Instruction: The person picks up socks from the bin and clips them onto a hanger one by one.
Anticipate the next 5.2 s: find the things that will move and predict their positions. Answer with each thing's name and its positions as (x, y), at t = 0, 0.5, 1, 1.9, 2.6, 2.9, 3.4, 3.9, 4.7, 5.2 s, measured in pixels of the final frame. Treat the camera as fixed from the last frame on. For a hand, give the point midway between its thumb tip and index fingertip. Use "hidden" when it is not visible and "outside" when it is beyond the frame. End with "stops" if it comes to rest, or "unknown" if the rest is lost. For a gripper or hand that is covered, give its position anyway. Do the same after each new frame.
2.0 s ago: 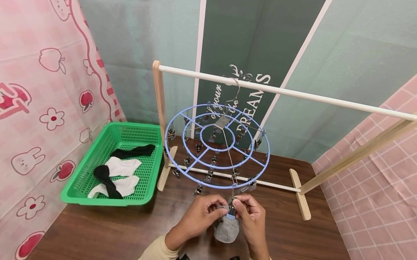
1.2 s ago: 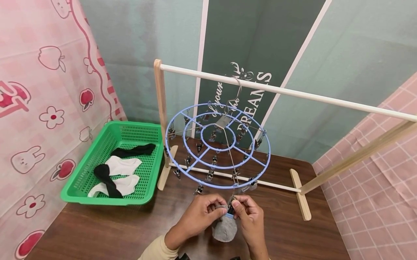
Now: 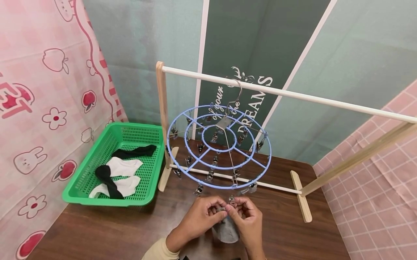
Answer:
grey sock: (226, 230) (227, 229) (226, 227) (226, 224) (229, 220) (230, 218) (230, 217) (239, 213) (246, 207) (250, 205)
left hand: (232, 215) (232, 220) (229, 222) (218, 230) (216, 227) (214, 229) (204, 224) (184, 209) (151, 192) (137, 189)
right hand: (235, 206) (239, 204) (244, 203) (247, 201) (251, 197) (253, 196) (254, 196) (258, 196) (263, 193) (266, 192)

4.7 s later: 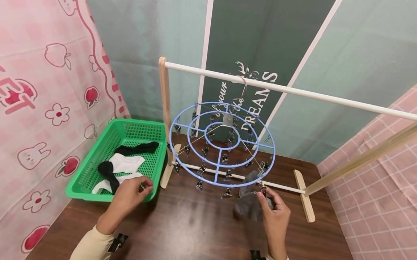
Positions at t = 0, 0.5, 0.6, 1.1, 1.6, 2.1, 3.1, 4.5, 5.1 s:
grey sock: (248, 207) (255, 201) (256, 199) (253, 194) (251, 194) (248, 196) (249, 197) (243, 188) (245, 181)
black sock: (109, 176) (109, 176) (109, 176) (108, 167) (108, 167) (110, 166) (113, 171) (114, 174) (125, 176)
left hand: (154, 190) (139, 187) (137, 187) (132, 186) (129, 186) (130, 184) (137, 180) (141, 184) (144, 185)

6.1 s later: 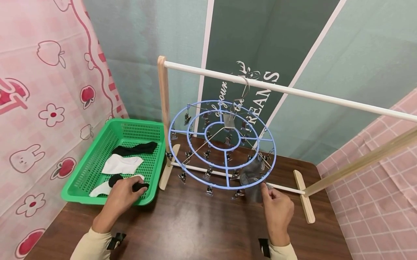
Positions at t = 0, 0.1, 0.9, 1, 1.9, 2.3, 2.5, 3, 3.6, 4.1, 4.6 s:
grey sock: (253, 188) (256, 196) stops
black sock: (128, 183) (128, 183) (144, 182) (143, 182) (144, 173) (154, 183) (157, 189) (149, 204) stops
left hand: (147, 191) (148, 190) (148, 182) (147, 182) (147, 183) (156, 194) (157, 194) (150, 190) (143, 190) (144, 191) (149, 194)
right hand: (268, 193) (262, 192) (224, 204) (224, 204) stops

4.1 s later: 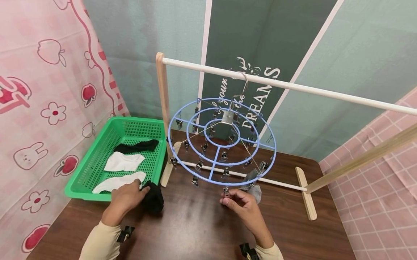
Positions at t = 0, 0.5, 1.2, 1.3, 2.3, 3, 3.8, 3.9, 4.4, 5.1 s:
black sock: (152, 198) (151, 199) (155, 183) (155, 187) (163, 198) (177, 208) (196, 208) (199, 208) (208, 210) (219, 217)
left hand: (145, 188) (150, 191) (149, 176) (148, 178) (169, 199) (189, 207) (206, 203) (207, 203) (214, 204) (225, 211)
right hand: (228, 201) (227, 201) (228, 200) (228, 200) (234, 196) (234, 196) (235, 196) (235, 195) (235, 193) (232, 192)

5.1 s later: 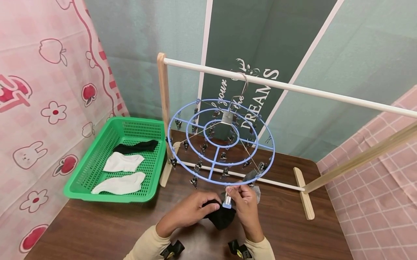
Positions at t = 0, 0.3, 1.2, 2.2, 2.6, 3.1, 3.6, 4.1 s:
black sock: (220, 216) (220, 216) (220, 216) (216, 209) (218, 207) (219, 207) (222, 205) (222, 205)
left hand: (225, 210) (225, 209) (227, 204) (221, 208) (202, 203) (173, 177) (153, 153) (151, 151)
right hand: (232, 191) (232, 191) (231, 195) (228, 193) (232, 194) (235, 195) (239, 195) (240, 195)

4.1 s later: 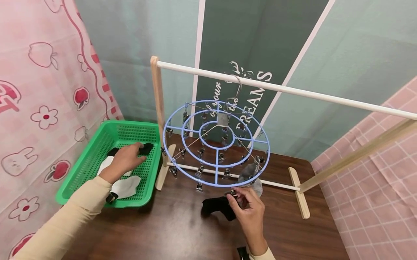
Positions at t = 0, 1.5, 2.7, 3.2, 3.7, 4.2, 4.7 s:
black sock: (134, 149) (132, 149) (141, 153) (146, 152) (149, 153) (146, 159) (144, 167)

